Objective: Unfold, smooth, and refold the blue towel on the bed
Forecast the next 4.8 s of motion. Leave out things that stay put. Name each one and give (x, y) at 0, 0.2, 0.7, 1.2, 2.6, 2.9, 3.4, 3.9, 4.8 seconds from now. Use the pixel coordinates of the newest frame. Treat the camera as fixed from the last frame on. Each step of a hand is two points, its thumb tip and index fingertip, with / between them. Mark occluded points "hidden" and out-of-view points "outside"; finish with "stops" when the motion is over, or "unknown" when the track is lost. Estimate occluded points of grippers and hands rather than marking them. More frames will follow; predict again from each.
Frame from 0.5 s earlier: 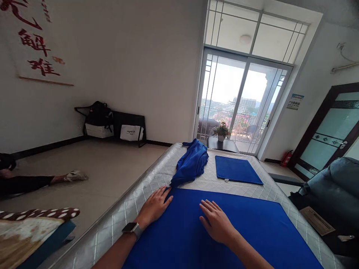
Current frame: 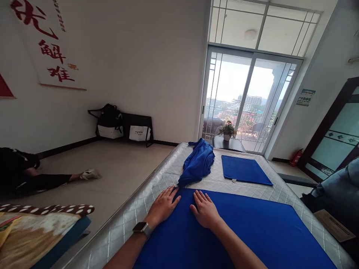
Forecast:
right hand: (191, 206)/(194, 193) (211, 208)/(211, 195) (274, 212)/(272, 202) (282, 212)/(279, 203) (256, 215)/(251, 204) (271, 213)/(268, 203) (283, 211)/(281, 204) (219, 218)/(217, 202) (181, 203)/(186, 191)

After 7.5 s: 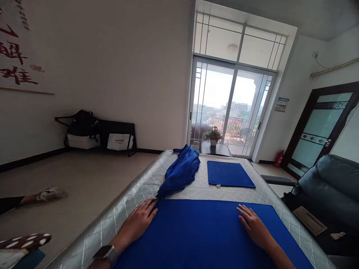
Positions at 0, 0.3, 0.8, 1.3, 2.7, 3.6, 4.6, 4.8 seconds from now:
right hand: (239, 218)/(236, 208) (239, 218)/(236, 208) (240, 217)/(237, 209) (242, 217)/(238, 209) (241, 219)/(239, 209) (175, 223)/(176, 206) (253, 215)/(254, 204) (264, 215)/(265, 206)

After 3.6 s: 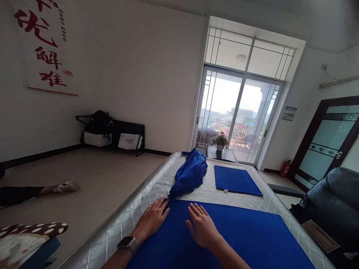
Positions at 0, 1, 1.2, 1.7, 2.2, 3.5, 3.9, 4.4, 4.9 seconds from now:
right hand: (188, 223)/(188, 207) (261, 223)/(261, 213) (272, 224)/(272, 215) (274, 224)/(275, 215) (279, 226)/(279, 217) (175, 217)/(180, 203) (213, 220)/(213, 206) (271, 224)/(271, 215) (274, 223)/(275, 215)

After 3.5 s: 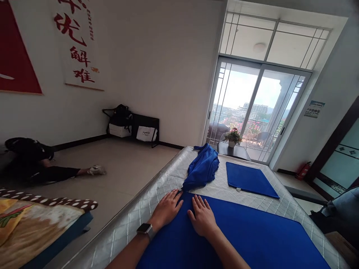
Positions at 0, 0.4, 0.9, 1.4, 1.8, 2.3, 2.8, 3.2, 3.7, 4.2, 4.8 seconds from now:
right hand: (189, 211)/(193, 198) (227, 219)/(226, 204) (289, 231)/(290, 221) (294, 231)/(293, 222) (281, 227)/(277, 219) (194, 216)/(191, 204) (187, 209)/(190, 196) (194, 210)/(198, 197) (238, 218)/(238, 205) (282, 229)/(281, 217) (292, 229)/(294, 221)

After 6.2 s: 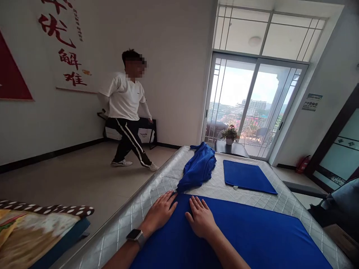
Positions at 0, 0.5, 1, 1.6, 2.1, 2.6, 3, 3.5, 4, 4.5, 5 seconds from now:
right hand: (186, 213)/(189, 199) (228, 219)/(228, 204) (286, 227)/(286, 216) (290, 228)/(290, 219) (206, 223)/(205, 209) (183, 210)/(188, 197) (191, 212)/(195, 199) (251, 223)/(249, 209) (290, 229)/(289, 218) (293, 230)/(291, 219) (224, 223)/(221, 209)

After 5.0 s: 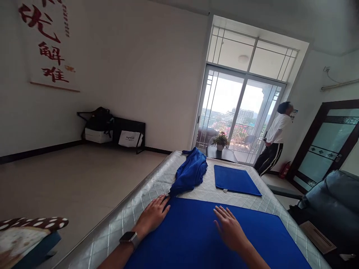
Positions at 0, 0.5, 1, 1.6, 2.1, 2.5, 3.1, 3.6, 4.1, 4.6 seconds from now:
right hand: (215, 221)/(213, 209) (182, 215)/(185, 201) (206, 215)/(207, 202) (272, 223)/(269, 214) (269, 220)/(268, 212) (205, 228)/(204, 213) (174, 216)/(179, 203) (207, 219)/(208, 205) (268, 225)/(267, 215) (271, 223)/(270, 215)

